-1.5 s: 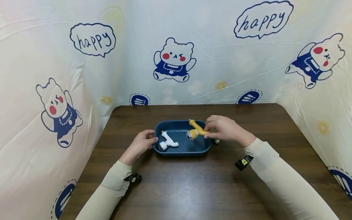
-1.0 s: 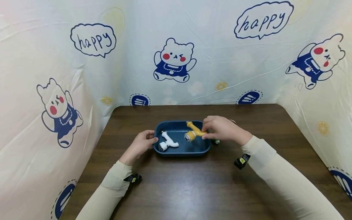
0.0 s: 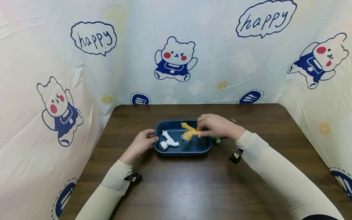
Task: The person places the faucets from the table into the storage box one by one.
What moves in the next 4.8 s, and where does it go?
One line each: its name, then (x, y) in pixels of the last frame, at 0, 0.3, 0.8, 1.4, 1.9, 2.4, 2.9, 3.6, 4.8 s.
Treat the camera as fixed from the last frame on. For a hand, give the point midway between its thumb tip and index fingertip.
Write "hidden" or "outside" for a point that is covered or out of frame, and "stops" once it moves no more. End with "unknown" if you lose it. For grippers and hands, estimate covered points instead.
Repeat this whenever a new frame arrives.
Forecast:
yellow faucet: (190, 131) (189, 131) (187, 130) (185, 132) (185, 132) (184, 133) (185, 133) (183, 133) (180, 133)
right hand: (192, 136) (192, 135) (189, 133) (186, 134) (186, 133) (186, 132) (186, 132) (183, 131) (180, 131)

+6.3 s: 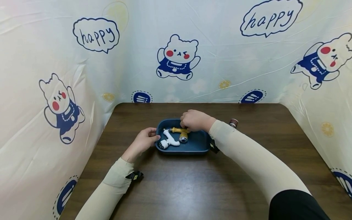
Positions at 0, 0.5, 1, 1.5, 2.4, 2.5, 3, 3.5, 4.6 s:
right hand: (180, 129) (182, 129) (184, 127) (187, 129) (194, 129) (195, 129) (199, 130) (203, 131) (211, 131)

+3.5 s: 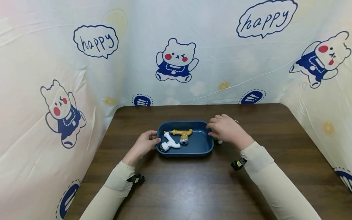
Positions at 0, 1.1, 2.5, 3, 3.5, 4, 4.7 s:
right hand: (203, 132) (211, 132) (218, 136) stops

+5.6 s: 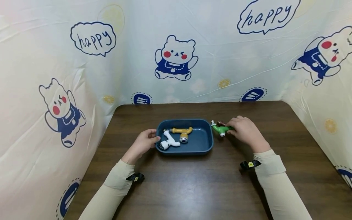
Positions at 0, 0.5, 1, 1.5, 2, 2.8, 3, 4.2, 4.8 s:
green faucet: (222, 130) (222, 130) (223, 130) (220, 131) (217, 132) (214, 132) (214, 132) (211, 134) (209, 135)
right hand: (222, 130) (223, 130) (224, 130) (221, 131) (218, 132) (216, 131) (215, 131) (212, 133) (211, 134)

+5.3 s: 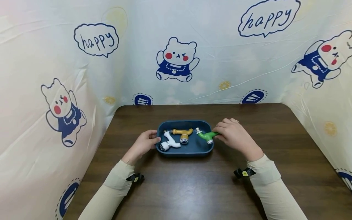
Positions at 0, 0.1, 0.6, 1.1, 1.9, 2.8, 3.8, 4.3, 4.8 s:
green faucet: (208, 137) (207, 136) (205, 136) (202, 137) (198, 139) (193, 139) (192, 141) stops
right hand: (209, 136) (209, 136) (205, 135) (202, 135) (197, 136) (193, 136) (191, 138) (190, 137) (188, 138)

